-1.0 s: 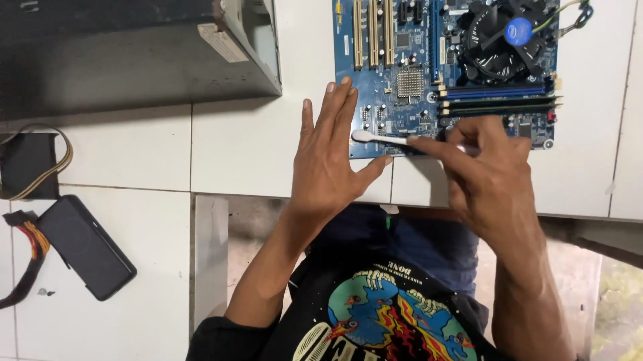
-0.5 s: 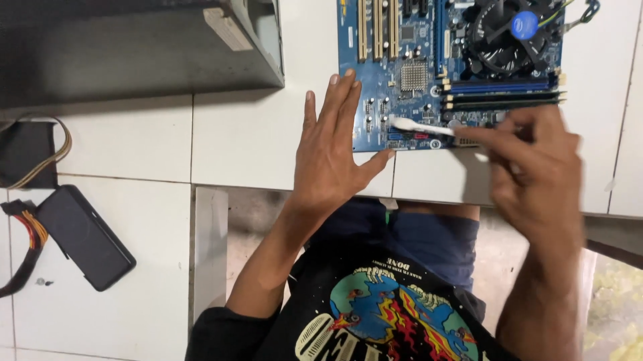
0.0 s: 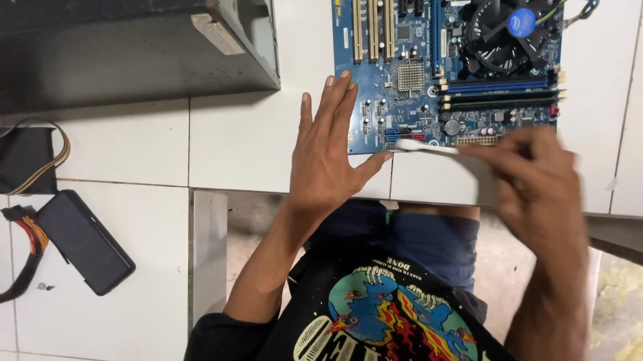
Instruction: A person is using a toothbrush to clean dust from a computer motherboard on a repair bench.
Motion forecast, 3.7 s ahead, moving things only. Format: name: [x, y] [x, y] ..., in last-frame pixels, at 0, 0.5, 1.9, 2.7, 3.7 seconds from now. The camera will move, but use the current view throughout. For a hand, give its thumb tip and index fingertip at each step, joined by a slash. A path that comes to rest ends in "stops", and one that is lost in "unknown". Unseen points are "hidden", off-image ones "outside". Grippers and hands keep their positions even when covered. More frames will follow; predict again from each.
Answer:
white and purple toothbrush: [458, 150] [456, 120] [422, 128] [431, 130] [440, 123]
left hand: [390, 152]/[355, 87] [393, 148]/[368, 82] [400, 139]/[392, 72] [402, 145]/[399, 75] [402, 149]/[397, 83]
right hand: [487, 174]/[467, 150] [469, 156]/[467, 126] [423, 164]/[422, 133] [425, 170]/[431, 140] [429, 169]/[441, 131]

